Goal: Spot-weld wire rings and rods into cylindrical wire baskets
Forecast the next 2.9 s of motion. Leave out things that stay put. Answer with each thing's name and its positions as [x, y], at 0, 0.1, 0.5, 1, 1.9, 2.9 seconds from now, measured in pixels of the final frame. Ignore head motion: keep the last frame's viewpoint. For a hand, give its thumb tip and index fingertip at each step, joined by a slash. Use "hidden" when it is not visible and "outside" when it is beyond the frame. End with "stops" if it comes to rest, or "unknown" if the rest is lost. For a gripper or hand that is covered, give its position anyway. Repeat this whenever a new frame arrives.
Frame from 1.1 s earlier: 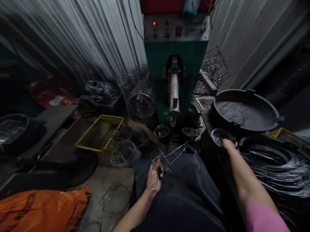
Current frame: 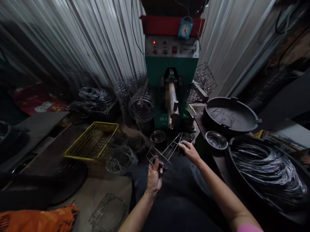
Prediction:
cylindrical wire basket frame: [165, 153] [164, 153] [163, 149] [163, 142] [163, 139] [160, 139]
small metal wire piece: [180, 144] [179, 143] [176, 140] [175, 134] [176, 132] hidden
left hand: [158, 159]/[158, 157] [158, 159]/[157, 157] [156, 154]/[156, 153] [157, 147]/[157, 146] [157, 142]/[157, 143] [156, 138]/[155, 140]
right hand: [179, 143]/[179, 147] [178, 143]/[179, 148] [176, 139]/[176, 144] [176, 134]/[175, 138] [176, 132]/[176, 134] [180, 137]/[180, 140]

